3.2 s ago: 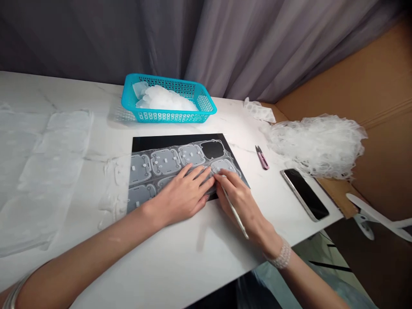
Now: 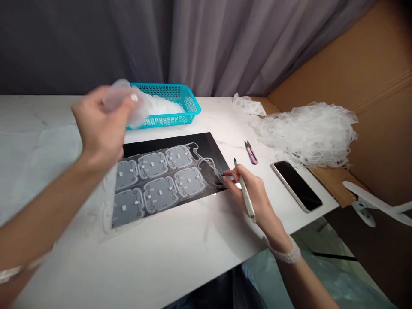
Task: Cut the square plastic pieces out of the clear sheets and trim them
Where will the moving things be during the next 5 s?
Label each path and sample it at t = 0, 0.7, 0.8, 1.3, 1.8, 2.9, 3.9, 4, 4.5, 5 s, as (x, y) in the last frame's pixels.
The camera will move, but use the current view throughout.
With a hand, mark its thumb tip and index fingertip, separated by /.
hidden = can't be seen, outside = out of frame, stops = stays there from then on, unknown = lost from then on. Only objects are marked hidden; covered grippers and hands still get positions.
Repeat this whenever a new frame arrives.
white-wrapped tweezers: (245, 192) (244, 149) (247, 141) (239, 179) (226, 194) (271, 163) (267, 190) (255, 190) (237, 208) (256, 175)
clear molded plastic sheet: (161, 179) (167, 170) (173, 170) (170, 173) (168, 173) (165, 171) (152, 172) stops
square translucent plastic piece: (190, 181) (190, 181) (190, 181) (190, 181) (190, 181) (224, 157) (187, 183) (187, 185) (184, 180) (131, 93)
left hand: (141, 100)/(141, 93) (192, 187)/(203, 171) (201, 183)/(208, 166) (193, 196)/(199, 179) (193, 195)/(199, 180) (192, 195)/(200, 180) (160, 159)/(198, 166) (162, 160)/(200, 168) (165, 164)/(196, 166) (139, 110)/(141, 91)
right hand: (225, 177)/(238, 184) (241, 144)/(243, 147) (239, 139)/(245, 140) (216, 167)/(212, 163) (204, 180)/(198, 178) (242, 156)/(238, 152) (228, 159)/(239, 173) (212, 166)/(233, 175) (200, 178)/(226, 187) (226, 158)/(242, 167)

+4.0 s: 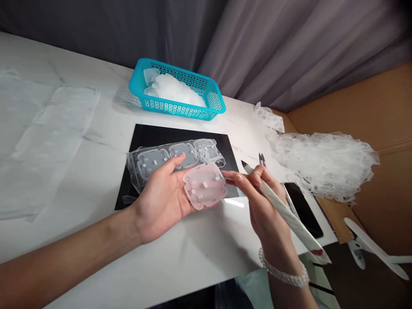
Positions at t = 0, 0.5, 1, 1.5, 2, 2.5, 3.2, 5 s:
white-wrapped tweezers: (283, 210) (265, 227) (281, 193) (241, 168) (256, 155) (222, 163) (216, 174) (286, 151)
clear molded plastic sheet: (171, 161) (171, 161) (171, 161) (180, 171) (177, 171) (175, 175) (174, 177) (170, 181)
square translucent plastic piece: (205, 185) (205, 180) (168, 71) hidden hidden hidden hidden hidden
square translucent plastic piece: (207, 152) (207, 152) (207, 152) (207, 152) (207, 152) (207, 152) (202, 147) (226, 131)
left hand: (184, 152)/(218, 170) (186, 157)/(214, 167) (172, 92)/(178, 72) (187, 163)/(196, 150) (187, 163)/(196, 153) (187, 163)/(193, 156) (187, 162)/(194, 155) (169, 117)/(177, 118)
right hand: (236, 172)/(256, 187) (225, 182)/(252, 200) (250, 167)/(265, 181) (233, 148)/(240, 150) (243, 134)/(230, 136) (202, 151)/(198, 154) (201, 158)/(195, 162) (257, 127)/(256, 115)

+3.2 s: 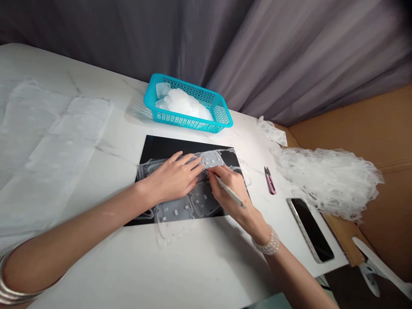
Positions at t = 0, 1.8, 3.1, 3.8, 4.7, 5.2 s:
white-wrapped tweezers: (227, 189) (307, 175) (288, 198) (301, 237) (308, 188) (292, 165)
clear molded plastic sheet: (183, 191) (189, 200) (189, 200) (189, 200) (209, 196) (201, 181)
square translucent plastic piece: (212, 160) (238, 150) (212, 167) (176, 74) hidden hidden
left hand: (197, 175)/(202, 168) (191, 137)/(195, 136) (198, 142)/(217, 156) (188, 83)/(190, 68) (216, 146)/(210, 149) (247, 123)/(241, 125)
right hand: (211, 172)/(205, 176) (275, 148)/(274, 138) (237, 164)/(262, 181) (251, 190)/(271, 214) (266, 173)/(287, 179) (270, 160)/(282, 162)

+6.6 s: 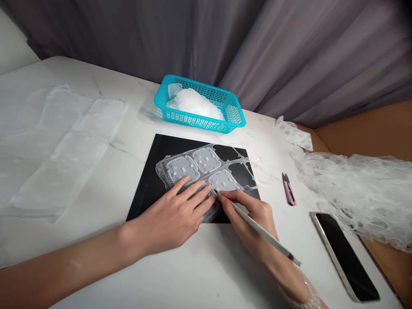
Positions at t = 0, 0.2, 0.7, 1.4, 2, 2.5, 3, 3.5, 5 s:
white-wrapped tweezers: (257, 227) (255, 228) (253, 230) (258, 256) (266, 226) (407, 237) (302, 234) (302, 224) (303, 232)
clear molded plastic sheet: (203, 174) (203, 174) (203, 176) (203, 177) (202, 176) (196, 177) (193, 173) stops
square translucent plastic piece: (223, 182) (223, 182) (223, 182) (223, 182) (224, 181) (316, 181) (210, 190) (221, 207) (207, 215)
left hand: (203, 216)/(215, 197) (203, 217)/(213, 196) (202, 217)/(212, 197) (202, 215)/(213, 198) (201, 216)/(214, 196) (201, 210)/(213, 201) (188, 167)/(216, 179) (194, 179)/(228, 194) (189, 180)/(223, 196)
right hand: (225, 197)/(219, 201) (223, 196)/(217, 199) (221, 197)/(216, 197) (227, 208)/(219, 215) (240, 191)/(225, 181) (350, 189)/(351, 181) (377, 232)/(247, 199) (242, 193)/(269, 211) (242, 190)/(262, 207)

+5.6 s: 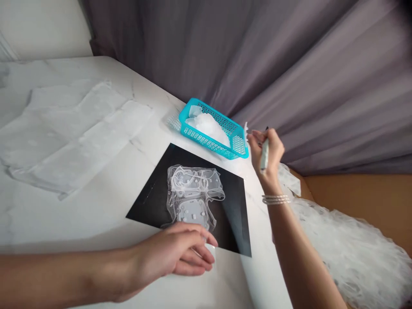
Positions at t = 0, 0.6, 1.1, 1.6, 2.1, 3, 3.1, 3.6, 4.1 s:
white-wrapped tweezers: (265, 153) (259, 222) (250, 222) (240, 215) (291, 208) (270, 258) (255, 251) (241, 244) (224, 247)
clear molded plastic sheet: (193, 196) (193, 196) (194, 194) (194, 193) (208, 206) (211, 206) (212, 205) (211, 203) (216, 200)
left hand: (207, 235)/(213, 244) (183, 257)/(181, 272) (174, 232)/(201, 219) (170, 241)/(197, 222) (204, 244)/(214, 222) (203, 235)/(206, 210) (202, 235)/(206, 209) (201, 234)/(204, 209) (201, 233)/(202, 210)
right hand: (251, 137)/(265, 149) (232, 193)/(240, 205) (229, 187)/(233, 198) (229, 188)/(232, 197) (276, 191)/(283, 198) (240, 220)/(236, 210) (226, 218)/(221, 210) (213, 217)/(206, 211) (210, 214)/(202, 208)

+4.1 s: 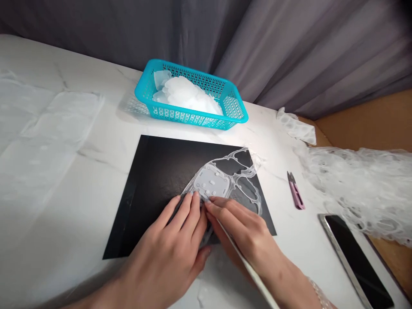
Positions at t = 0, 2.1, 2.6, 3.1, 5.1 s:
white-wrapped tweezers: (243, 259) (383, 207) hidden hidden (401, 272)
clear molded plastic sheet: (219, 189) (180, 186) (153, 174) stops
square translucent plastic piece: (211, 184) (287, 176) (241, 223) (234, 221) (201, 220)
left hand: (210, 239)/(205, 207) (164, 186)/(167, 177) (215, 219)/(228, 206) (202, 208)/(225, 198) (166, 161)/(227, 172)
right hand: (214, 215)/(202, 209) (359, 186)/(358, 169) unknown

